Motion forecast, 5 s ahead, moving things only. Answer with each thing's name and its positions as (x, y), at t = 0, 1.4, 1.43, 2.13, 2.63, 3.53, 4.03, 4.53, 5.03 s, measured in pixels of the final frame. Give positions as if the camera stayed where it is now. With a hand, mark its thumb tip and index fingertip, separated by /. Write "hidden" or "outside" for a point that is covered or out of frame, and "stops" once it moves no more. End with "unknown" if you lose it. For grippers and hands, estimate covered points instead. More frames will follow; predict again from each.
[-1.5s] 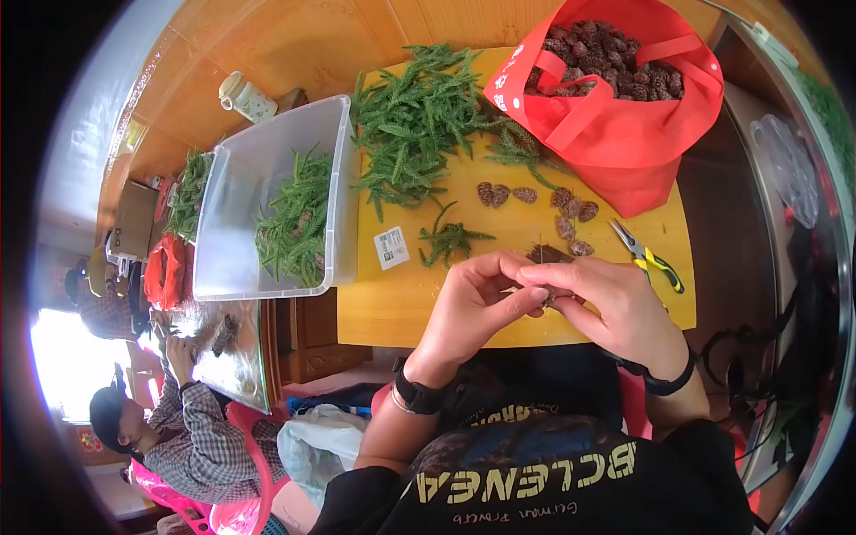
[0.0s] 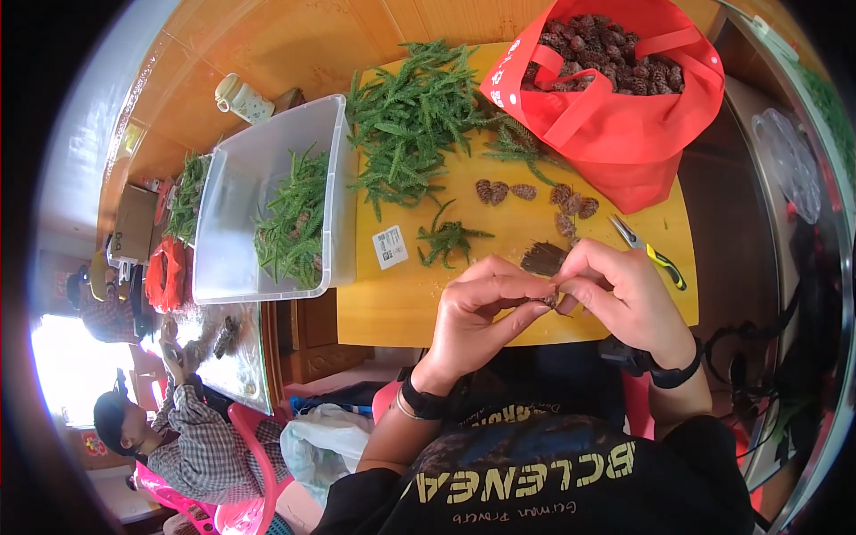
small pine cone with wire: (551, 298) (542, 289) (542, 289) (540, 305) (524, 284) (531, 299) (526, 295) (518, 286) (517, 282)
left hand: (542, 311)/(546, 292) (533, 294)/(529, 279) (532, 296)/(528, 281) (538, 312)/(537, 296) (518, 294)/(515, 274) (525, 304)/(523, 293) (517, 300)/(511, 288) (512, 293)/(509, 276) (510, 290)/(512, 252)
right hand: (570, 283)/(565, 284) (580, 283)/(581, 275) (581, 286)/(580, 276) (570, 310)/(574, 296) (544, 287)/(547, 273) (550, 288)/(557, 282) (547, 287)/(555, 282) (542, 277)/(545, 260) (543, 283)/(541, 273)

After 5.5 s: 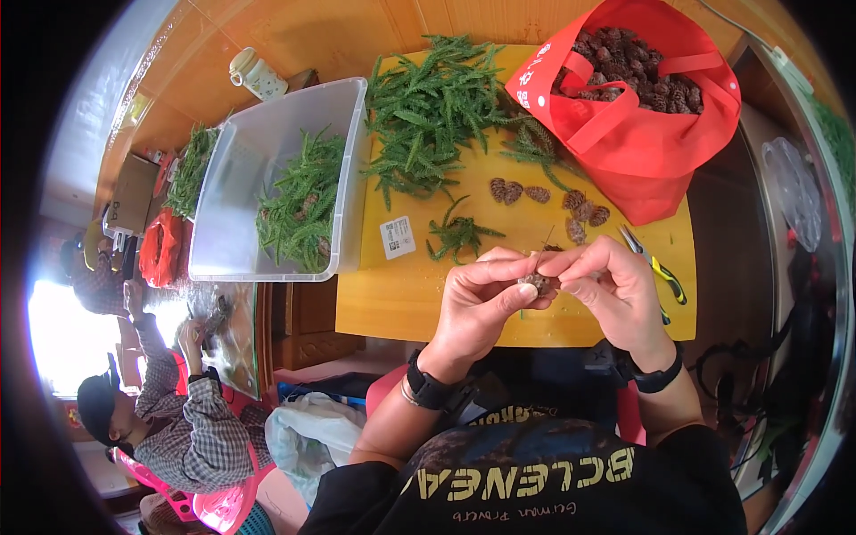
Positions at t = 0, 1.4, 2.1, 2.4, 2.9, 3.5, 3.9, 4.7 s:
small pine cone with wire: (535, 285) (538, 290) (539, 276) (529, 268) (518, 260) (527, 277) (529, 272) (530, 256)
yellow and black pliers: (654, 266) (654, 266) (647, 267) (646, 267) (678, 289) (607, 293) stops
left hand: (527, 294)/(533, 262) (533, 294)/(540, 278) (538, 286)/(531, 271) (508, 262)/(517, 248) (500, 252)/(514, 234) (508, 259)/(522, 253) (518, 266)/(520, 257) (510, 251)/(519, 243)
right hand: (568, 280)/(573, 280) (555, 289)/(596, 256) (604, 268)/(617, 202) (650, 299)/(661, 273) (683, 308)/(681, 308) (621, 326)/(647, 317) (620, 322)/(646, 316) (619, 316)/(644, 314)

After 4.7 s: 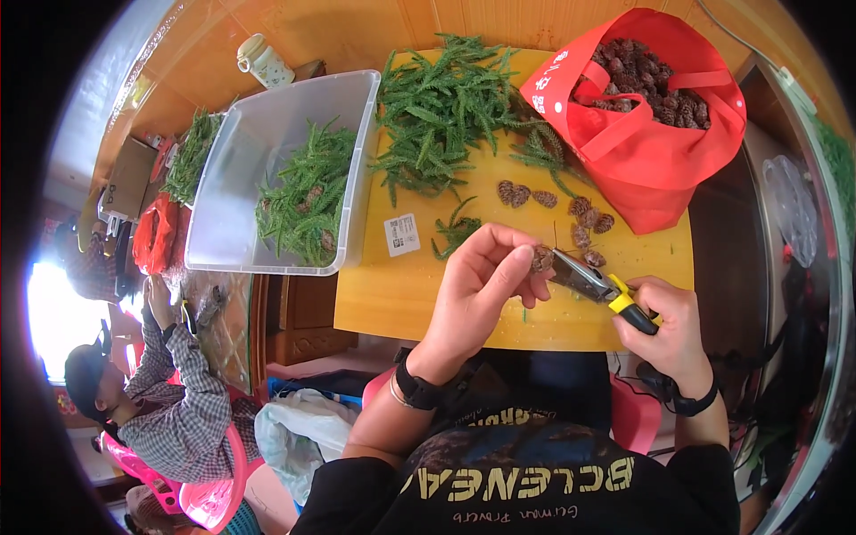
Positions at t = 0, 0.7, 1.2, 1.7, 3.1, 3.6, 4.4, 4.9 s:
small pine cone with wire: (540, 259) (538, 256) (536, 261) (549, 272) (546, 272) (529, 272) (515, 275) (514, 277)
yellow and black pliers: (613, 294) (666, 281) (649, 274) (667, 289) (667, 289) (653, 274) (608, 302) (592, 300)
left hand: (521, 254)/(530, 246) (519, 251)/(521, 247) (513, 250)/(534, 240) (530, 261)/(544, 254) (542, 285)/(539, 259) (507, 258)/(542, 255) (494, 259)/(524, 258) (490, 265)/(518, 256)
right hand: (621, 321)/(645, 320) (666, 314)/(680, 312) (656, 304)/(668, 296) (575, 254)/(562, 249) (588, 260)/(576, 244) (653, 306)/(670, 281) (618, 340)/(646, 331) (605, 331)/(638, 326)

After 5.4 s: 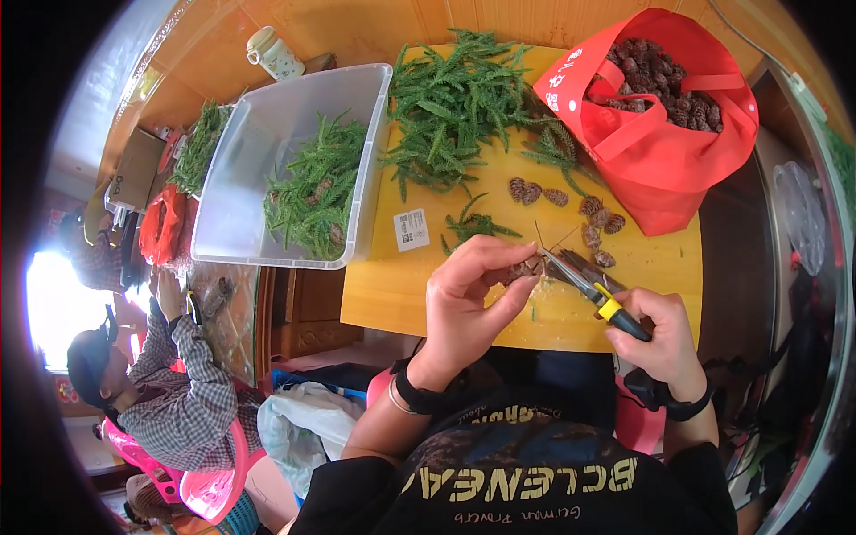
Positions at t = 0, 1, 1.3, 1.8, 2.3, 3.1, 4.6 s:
yellow and black pliers: (599, 298) (607, 302) (606, 301) (607, 308) (606, 306) (601, 302) (649, 273)
left hand: (531, 280)/(531, 244) (532, 281)/(537, 250) (538, 281)/(537, 245) (526, 274)/(535, 248) (512, 256)/(537, 246) (523, 272)/(524, 251) (521, 270)/(507, 254)
right hand: (613, 336)/(639, 331) (623, 339)/(634, 339) (620, 337)/(637, 337) (624, 337)/(637, 343) (628, 338)/(624, 341) (609, 334)/(621, 336) (652, 311)/(665, 301)

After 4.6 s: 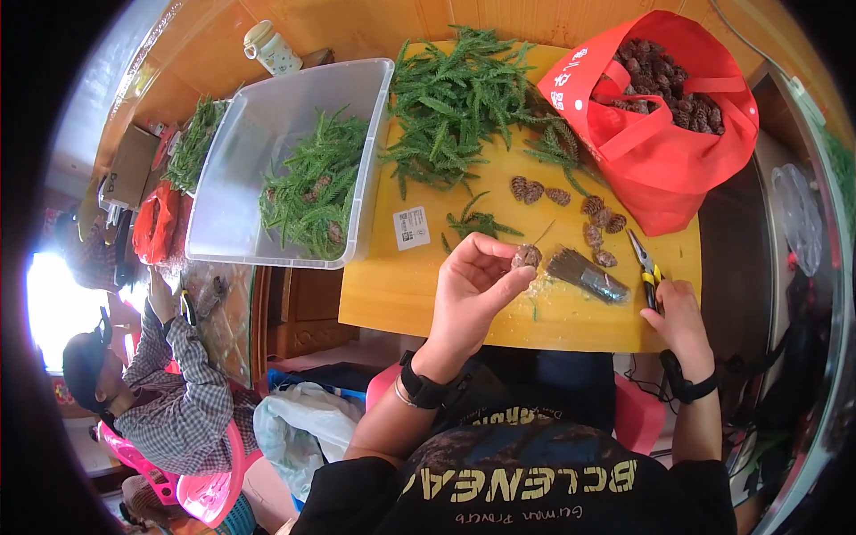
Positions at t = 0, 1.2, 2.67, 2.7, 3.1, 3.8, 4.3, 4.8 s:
small pine cone with wire: (527, 258) (581, 279) (578, 296) (577, 296) (552, 293) (552, 288) stops
green fir sprig: (475, 223) (504, 235) (532, 262) (532, 262) (535, 261) (533, 264) stops
left hand: (524, 270)/(511, 254) (492, 246)/(489, 219) (525, 287)/(517, 268) (524, 285)/(516, 266) (525, 284)/(520, 260) (530, 292)/(514, 270) (528, 291)/(517, 276) (529, 289)/(522, 277)
right hand: (651, 311)/(664, 301) (583, 288)/(567, 266) (572, 306)/(570, 285) (571, 308)/(570, 287) (551, 307)/(547, 284) (551, 299)/(551, 276) (551, 298)/(565, 274) (552, 294)/(563, 273)

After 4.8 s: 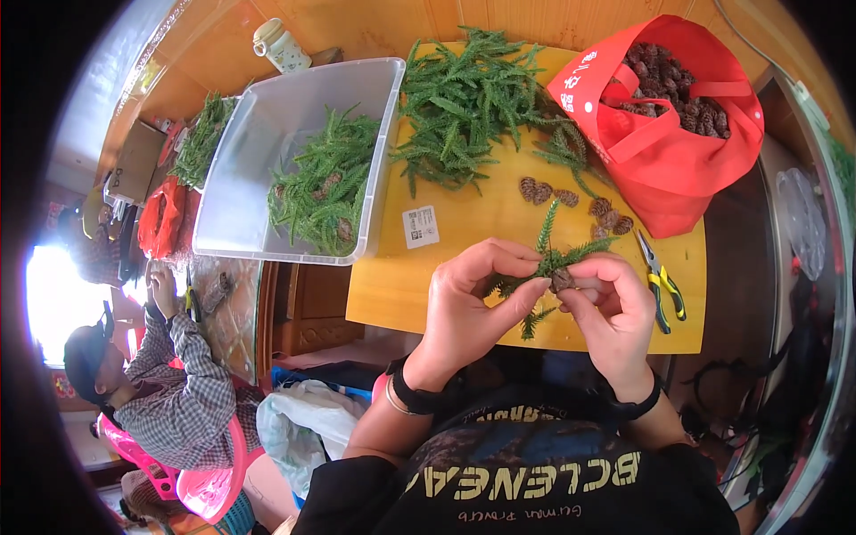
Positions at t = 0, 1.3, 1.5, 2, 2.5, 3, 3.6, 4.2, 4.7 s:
small pine cone with wire: (560, 280) (558, 282) (561, 286) (556, 301) hidden hidden hidden hidden hidden
green fir sprig: (548, 266) (548, 271) (553, 274) (559, 287) (563, 295) (567, 305) (560, 267) (560, 284) (553, 276)
left hand: (539, 287)/(533, 275) (550, 300)/(527, 285) (551, 303)/(532, 288) (546, 309)/(531, 297) (551, 314)/(541, 306) (554, 321)/(547, 314) (551, 295)/(556, 293) (557, 294)/(552, 287) (542, 287)/(534, 269)
right hand: (562, 292)/(573, 271) (566, 296)/(572, 281) (569, 296)/(575, 283) (610, 309)/(631, 268) (581, 303)/(572, 272) (574, 305)/(574, 288) (572, 278)/(584, 278) (575, 278)/(579, 271) (651, 293)/(668, 269)

